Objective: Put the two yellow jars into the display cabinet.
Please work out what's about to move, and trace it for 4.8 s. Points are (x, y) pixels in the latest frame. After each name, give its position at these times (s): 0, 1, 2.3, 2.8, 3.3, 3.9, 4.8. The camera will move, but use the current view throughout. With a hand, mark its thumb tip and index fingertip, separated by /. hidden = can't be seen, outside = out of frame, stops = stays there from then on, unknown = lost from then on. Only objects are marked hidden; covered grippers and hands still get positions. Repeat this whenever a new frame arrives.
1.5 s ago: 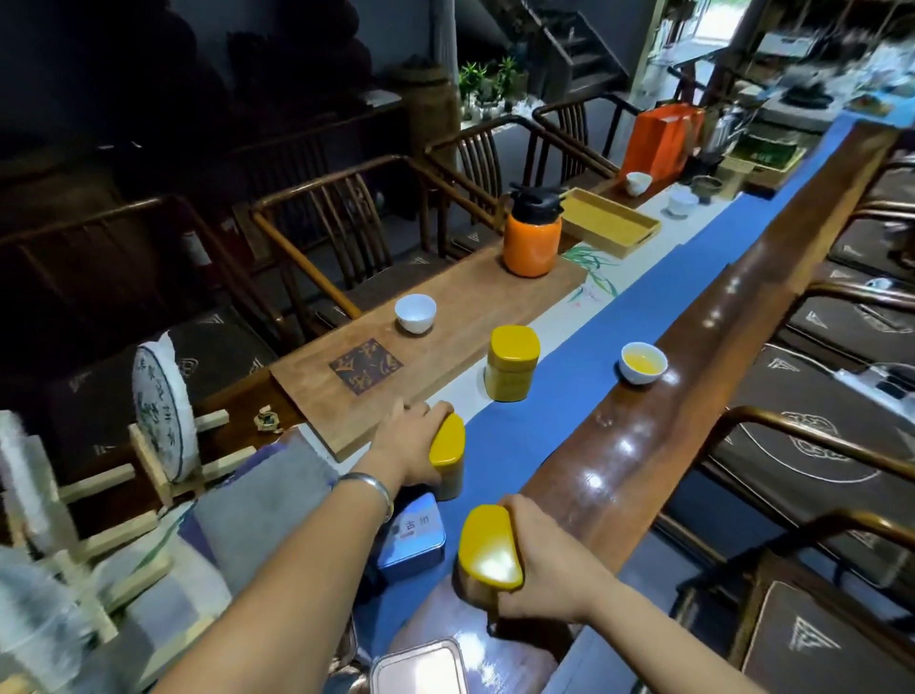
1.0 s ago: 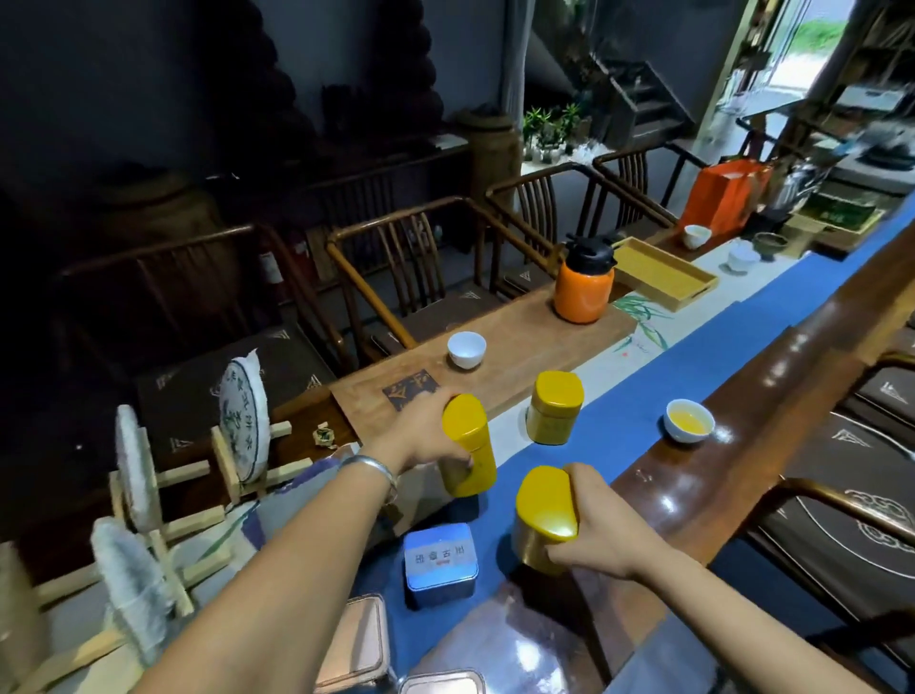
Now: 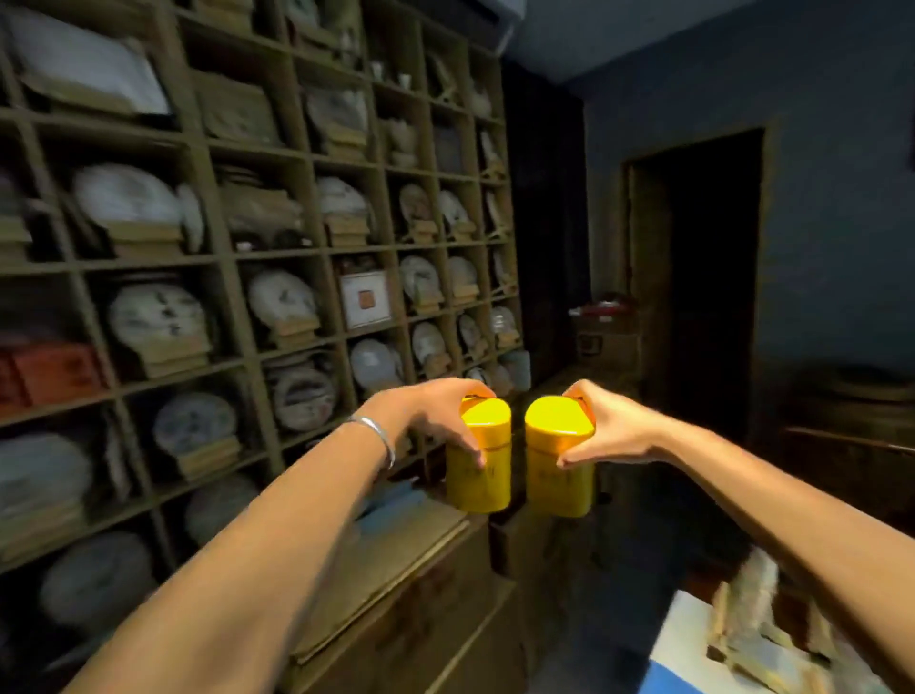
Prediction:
yellow tea jar: (480, 456) outside outside outside outside outside outside
yellow tea jar: (559, 456) outside outside outside outside outside outside
left hand: (484, 460)/(493, 397) outside outside outside outside outside outside
right hand: (556, 462)/(561, 400) outside outside outside outside outside outside

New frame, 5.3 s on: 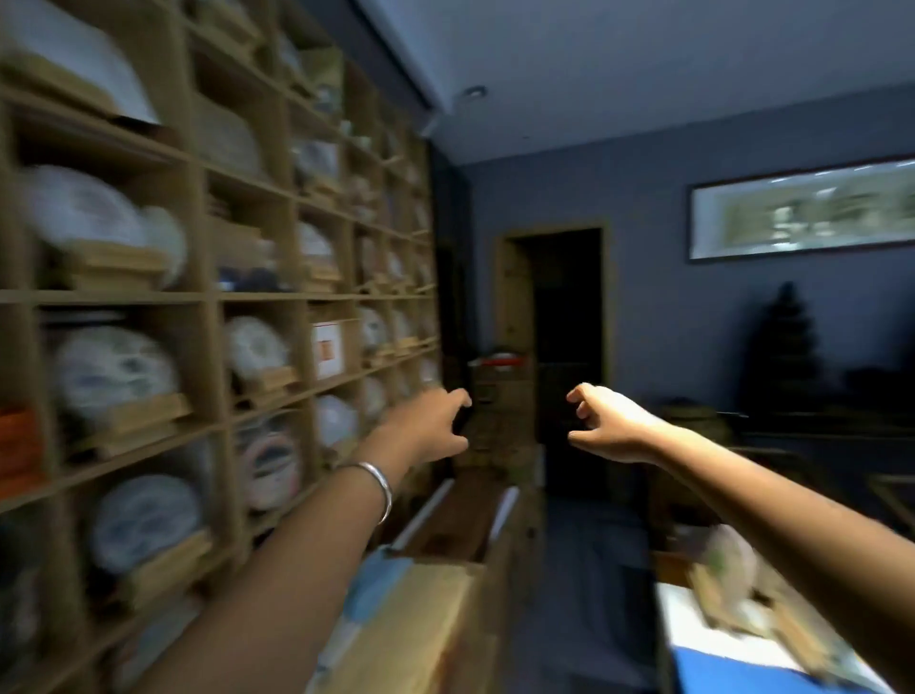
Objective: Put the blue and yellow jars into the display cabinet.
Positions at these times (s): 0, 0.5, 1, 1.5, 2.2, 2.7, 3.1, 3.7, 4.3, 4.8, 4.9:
yellow tea jar: hidden outside outside outside outside outside outside (691, 493) (275, 580) outside outside
blue square tea tin: hidden outside outside outside outside outside outside (624, 543) outside outside outside
left hand: (465, 441)/(468, 404) outside outside outside outside outside outside (637, 550)/(584, 517) outside outside outside
right hand: (566, 434)/(569, 398) outside outside outside outside outside outside (659, 481)/(640, 452) (167, 596)/(134, 535) outside outside

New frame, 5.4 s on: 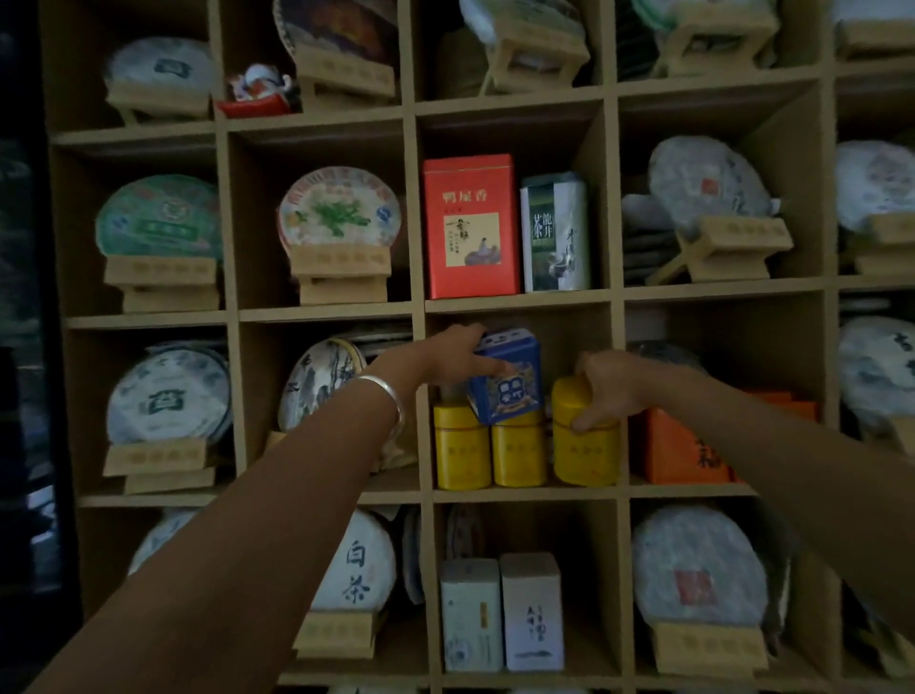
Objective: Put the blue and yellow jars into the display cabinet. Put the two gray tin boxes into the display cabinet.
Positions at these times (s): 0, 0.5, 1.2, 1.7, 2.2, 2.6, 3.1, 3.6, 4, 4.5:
left hand: (510, 368)/(492, 349) (523, 357)/(508, 340) (526, 350)/(519, 339) (514, 355)/(506, 343) (520, 347)/(500, 331) (492, 343)/(474, 329) (725, 407)/(713, 389) unknown
right hand: (565, 428)/(574, 379) (555, 430)/(575, 400) (535, 385)/(544, 359) (518, 382)/(527, 358) (528, 380)/(543, 359) (560, 368)/(578, 351) (863, 476)/(899, 456) unknown

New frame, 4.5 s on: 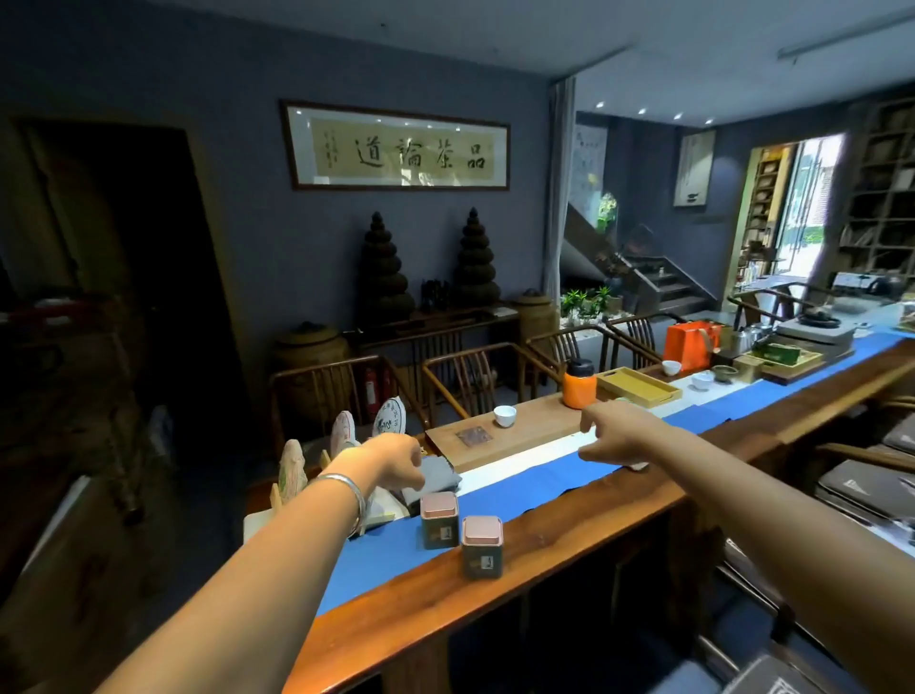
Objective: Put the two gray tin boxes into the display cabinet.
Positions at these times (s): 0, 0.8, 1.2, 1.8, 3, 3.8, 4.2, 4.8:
gray tin box with pinkish lid: (439, 519) (443, 511) (447, 521) (360, 517) hidden hidden hidden hidden
gray tin box with pinkish lid: (482, 545) (482, 545) (482, 546) (417, 489) hidden hidden hidden hidden
left hand: (424, 483)/(417, 470) (435, 517)/(431, 486) (448, 524)/(438, 498) (365, 507)/(351, 486) unknown
right hand: (578, 448)/(582, 430) (487, 531)/(493, 499) (482, 553)/(484, 520) (423, 484)/(414, 466) unknown

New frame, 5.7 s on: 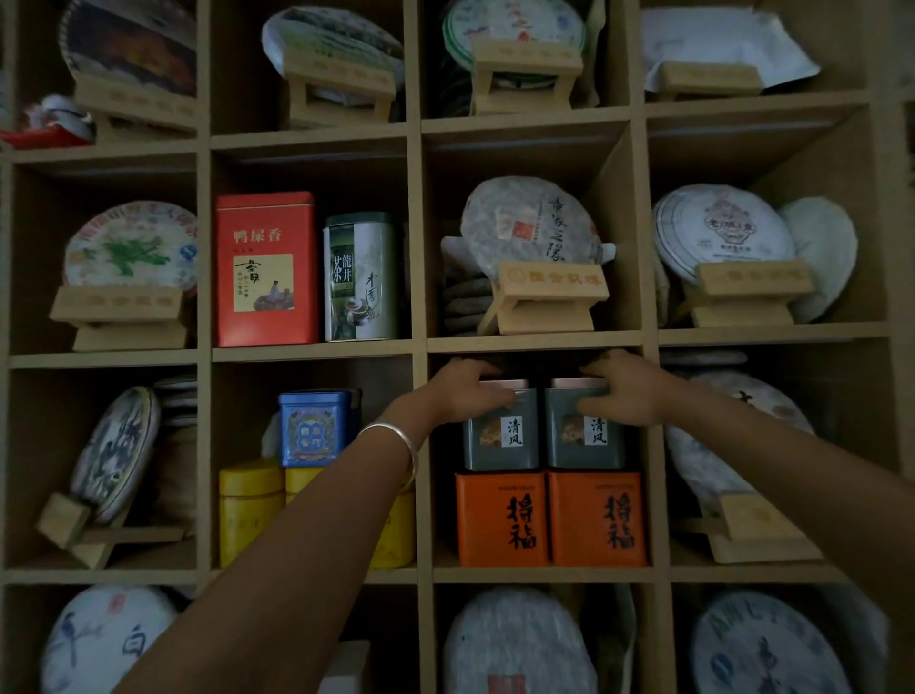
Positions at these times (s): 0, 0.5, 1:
right hand: (572, 403)/(583, 398) (573, 408)/(564, 369) (571, 409)/(575, 364)

